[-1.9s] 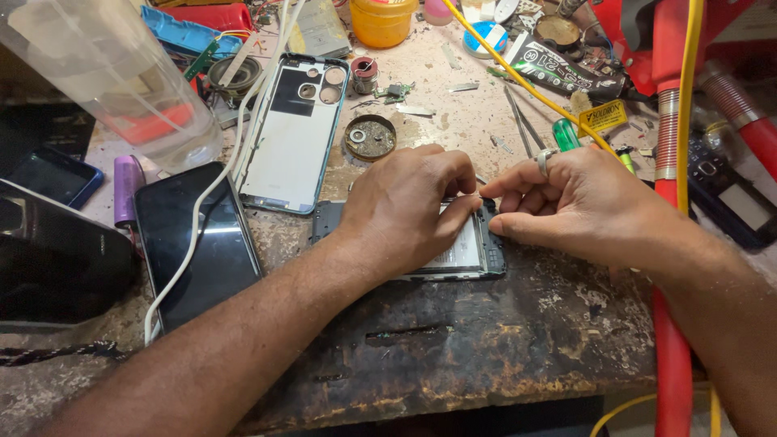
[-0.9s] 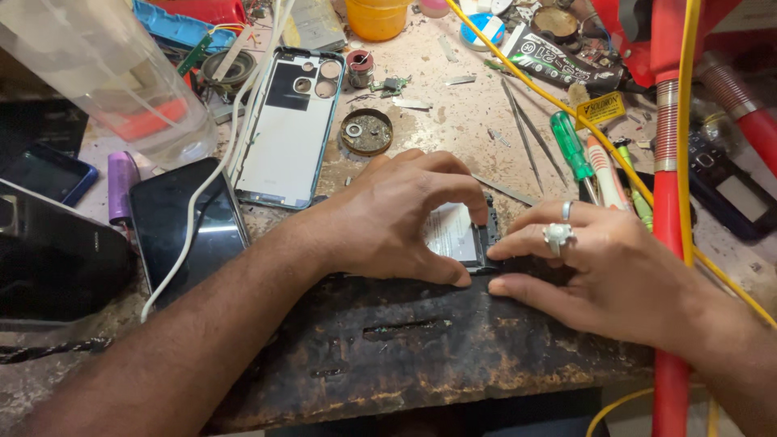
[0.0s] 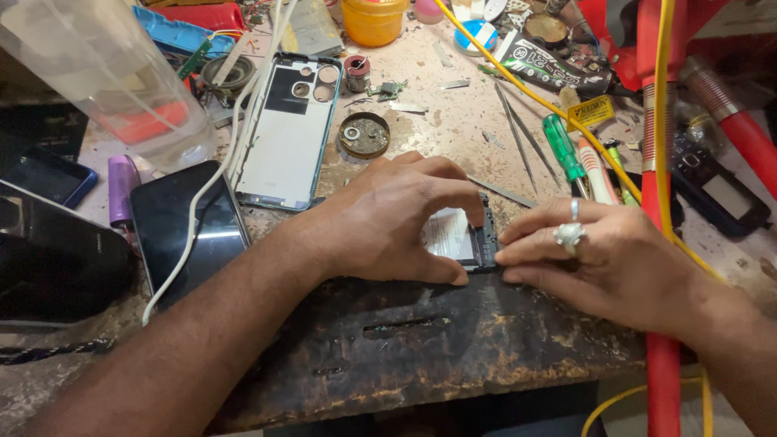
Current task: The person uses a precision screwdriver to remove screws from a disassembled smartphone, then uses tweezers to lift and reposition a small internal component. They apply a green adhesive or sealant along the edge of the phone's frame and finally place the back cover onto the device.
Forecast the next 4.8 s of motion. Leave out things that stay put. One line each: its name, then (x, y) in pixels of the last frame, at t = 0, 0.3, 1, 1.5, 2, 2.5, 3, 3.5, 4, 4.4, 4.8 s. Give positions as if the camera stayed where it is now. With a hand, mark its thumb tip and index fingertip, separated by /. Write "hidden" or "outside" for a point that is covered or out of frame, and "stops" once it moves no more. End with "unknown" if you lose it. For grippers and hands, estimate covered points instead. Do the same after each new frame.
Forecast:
small black plastic speaker cover: (488, 232) (486, 233) (484, 235) (483, 235) (479, 233) (480, 232) (482, 232) (490, 227) (507, 202) (498, 201) (467, 134)
left hand: (455, 290)/(478, 224) (457, 288)/(480, 222) (459, 289)/(490, 199) (458, 288)/(486, 195) (453, 290)/(472, 177) (460, 290)/(455, 194) (470, 244)/(444, 201) (472, 263)/(453, 183) (472, 184)/(480, 188) (473, 190)/(477, 179) (439, 134)/(446, 125)
right hand: (518, 278)/(511, 261) (511, 279)/(504, 261) (509, 277)/(502, 253) (508, 270)/(493, 244) (522, 246)/(504, 222) (487, 245)/(468, 191) (485, 237)/(467, 195) (505, 229)/(486, 201) (561, 200)/(556, 189) (541, 208)/(526, 191) (525, 246)/(514, 233)

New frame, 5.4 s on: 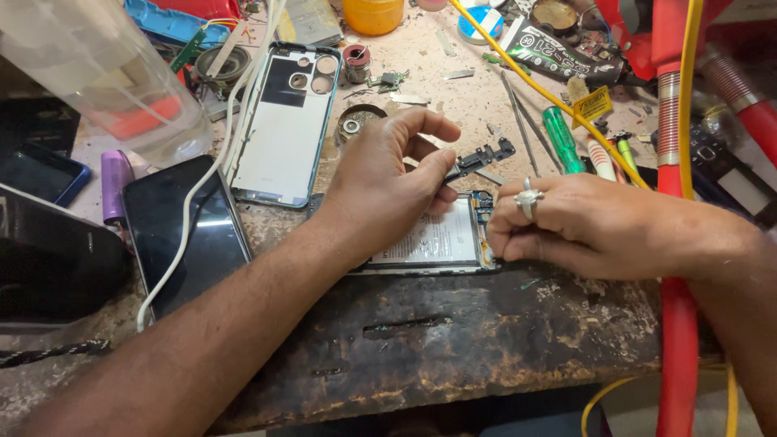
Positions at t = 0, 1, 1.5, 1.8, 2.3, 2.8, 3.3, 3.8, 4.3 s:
small black plastic speaker cover: (477, 160) (471, 131) (522, 172) (517, 170) (524, 184) (498, 222) (493, 229) stops
left hand: (450, 154)/(454, 139) (446, 147)/(448, 111) (485, 177)/(498, 134) (478, 171)/(498, 133) (474, 175)/(497, 142) (445, 206)/(452, 186) (466, 300)/(466, 172) (471, 294)/(466, 163) (477, 295)/(463, 181)
right hand: (512, 257)/(505, 253) (551, 133)/(546, 109) (557, 162)/(534, 128) (548, 157)/(525, 120) (551, 162)/(533, 135) (513, 189)/(497, 179) (501, 198)/(483, 185) (491, 226)/(478, 189) (492, 228)/(480, 189)

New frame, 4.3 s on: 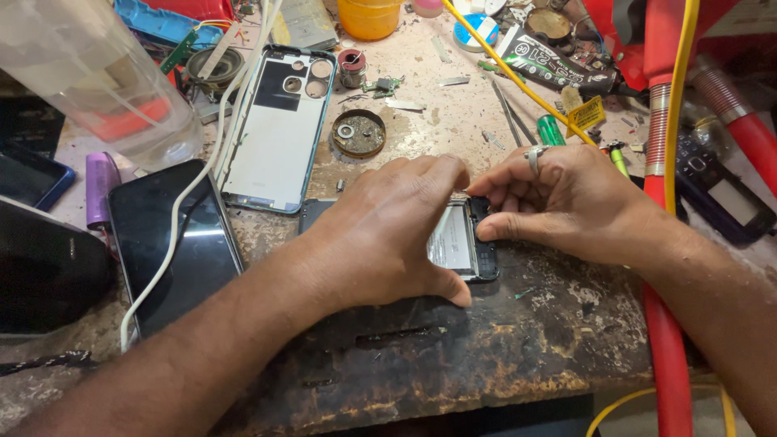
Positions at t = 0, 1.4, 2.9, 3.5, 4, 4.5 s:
small black plastic speaker cover: (483, 238) (484, 239) (478, 252) stops
left hand: (472, 302)/(458, 187) (458, 197)/(453, 194) (382, 304)/(371, 245) (386, 304)/(375, 259) (388, 308)/(411, 210) (415, 319)/(431, 204)
right hand: (487, 234)/(474, 196) (488, 245)/(479, 199) (490, 312)/(483, 223) stops

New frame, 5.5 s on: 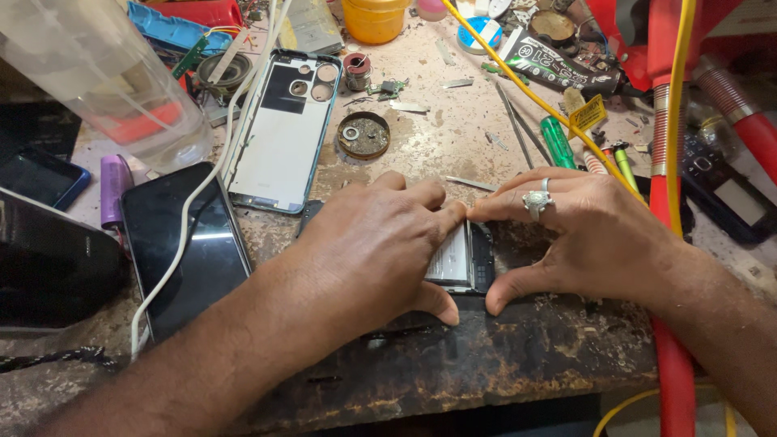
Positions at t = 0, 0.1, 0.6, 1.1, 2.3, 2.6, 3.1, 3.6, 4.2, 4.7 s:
small black plastic speaker cover: (482, 252) (481, 253) (482, 253) (482, 252) (476, 232) stops
left hand: (448, 333)/(450, 211) (447, 331)/(451, 211) (445, 327)/(452, 210) (437, 327)/(444, 215) (451, 299)/(449, 209) (453, 315)/(444, 236) (475, 295)/(454, 230) (450, 130)/(448, 121) (464, 319)/(442, 234) (446, 310)/(433, 229)
right hand: (493, 312)/(475, 211) (495, 313)/(477, 214) (493, 312)/(482, 230) (494, 314)/(476, 212) (556, 139)/(556, 125) (552, 144)/(556, 130) (587, 112)/(581, 100) (664, 165)/(647, 154) (627, 148)/(657, 144) (600, 149)/(640, 137)

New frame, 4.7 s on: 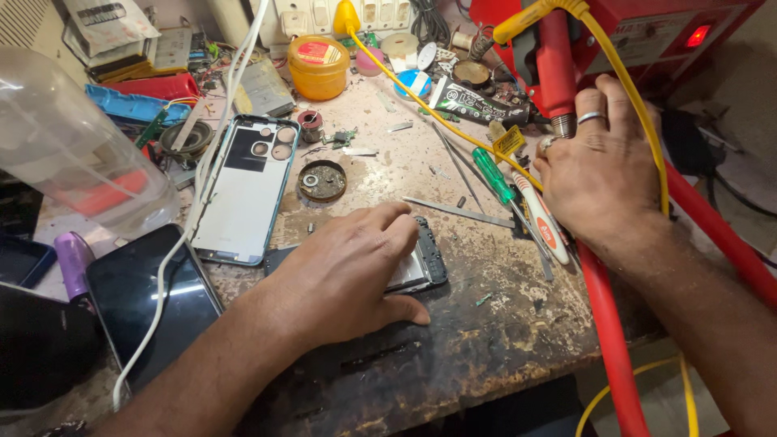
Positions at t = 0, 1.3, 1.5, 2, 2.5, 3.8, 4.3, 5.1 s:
disassembled smartphone with exposed battery: (356, 268) (378, 264) (380, 264) (380, 264) (380, 264) (380, 264) (380, 264) (337, 271)
phone back cover with camera holes: (244, 189) (244, 189) (244, 189) (244, 189) (244, 189) (404, 134) (395, 146) (395, 146)
lime green precision screwdriver: hidden (381, 136) (387, 138) (402, 117) hidden hidden (465, 103) (445, 129)
white cable: (185, 234) (185, 234) (185, 234) (218, 137) (240, 113) (234, 134) (198, 234) (198, 234)
left hand: (420, 326)/(398, 253) (444, 295)/(428, 238) (361, 230)/(352, 199) (239, 192)/(231, 178) (234, 164)/(238, 155) (313, 175)/(308, 166) (434, 303)/(398, 253) (392, 313)/(380, 225)
right hand: (531, 165)/(561, 151) (378, 100)/(387, 87) (384, 139)/(393, 119) (410, 125)/(400, 113) (300, 257)/(302, 243) (471, 186)/(471, 181) (465, 118)/(458, 86) (441, 143)/(481, 85)

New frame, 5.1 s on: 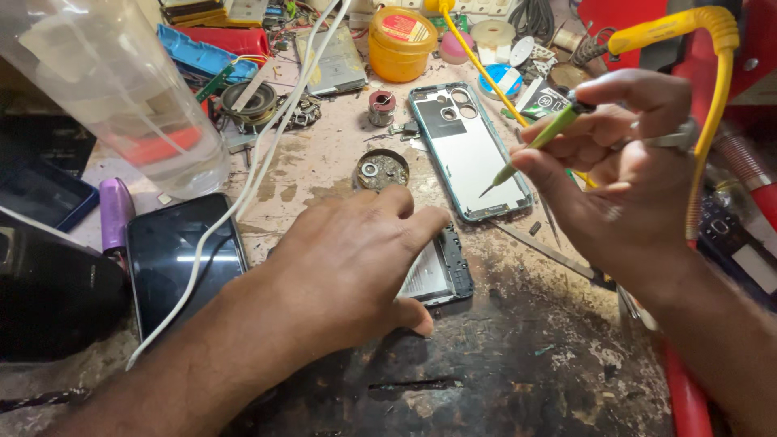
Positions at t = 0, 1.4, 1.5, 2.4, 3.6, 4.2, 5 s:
lime green precision screwdriver: (537, 144) (535, 154) (534, 159) (555, 161) (568, 163) (532, 162) (496, 168)
left hand: (424, 332)/(428, 233) (465, 246)/(452, 206) (468, 249)/(452, 216) (474, 236)/(460, 227) (478, 232)/(466, 227) (444, 224)/(471, 213) (429, 222)/(455, 217)
right hand: (519, 157)/(588, 98) (526, 164)/(605, 101) (521, 167)/(605, 108) (540, 163)/(631, 105) (549, 175)/(583, 134) (515, 182)/(598, 111) (488, 189)/(538, 128)

